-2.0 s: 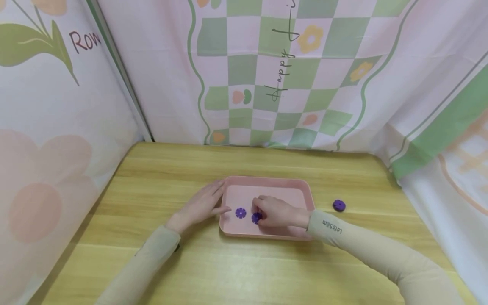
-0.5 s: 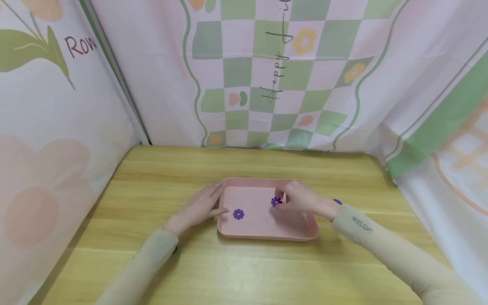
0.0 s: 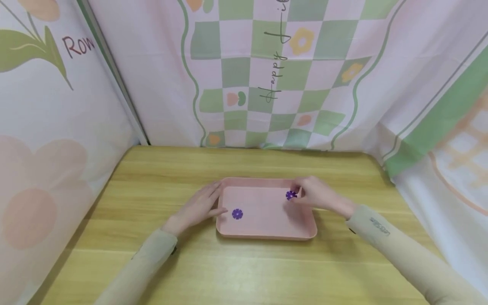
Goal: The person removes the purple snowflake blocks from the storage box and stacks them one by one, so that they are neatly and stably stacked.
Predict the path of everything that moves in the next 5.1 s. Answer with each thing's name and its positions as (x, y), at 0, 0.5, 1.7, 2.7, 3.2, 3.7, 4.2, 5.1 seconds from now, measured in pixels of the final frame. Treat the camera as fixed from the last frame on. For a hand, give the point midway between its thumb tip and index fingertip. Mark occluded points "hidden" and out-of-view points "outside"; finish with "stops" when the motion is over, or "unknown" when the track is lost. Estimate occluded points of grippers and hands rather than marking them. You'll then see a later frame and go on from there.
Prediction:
purple snowflake block: (291, 195) (308, 192) (334, 200) stops
right hand: (302, 197) (319, 195) (345, 202) (346, 202) (336, 196) (314, 190) (293, 192) (261, 202)

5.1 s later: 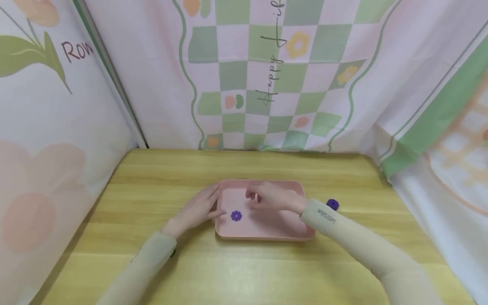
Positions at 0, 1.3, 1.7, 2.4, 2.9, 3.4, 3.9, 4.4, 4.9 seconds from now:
purple snowflake block: (236, 216) (236, 215) (236, 215) (241, 211) (255, 205) (275, 198) (299, 195) (317, 195) (332, 200)
right hand: (259, 203) (246, 215) (247, 215) (253, 212) (266, 207) (286, 201) (310, 197) (328, 198) (343, 203)

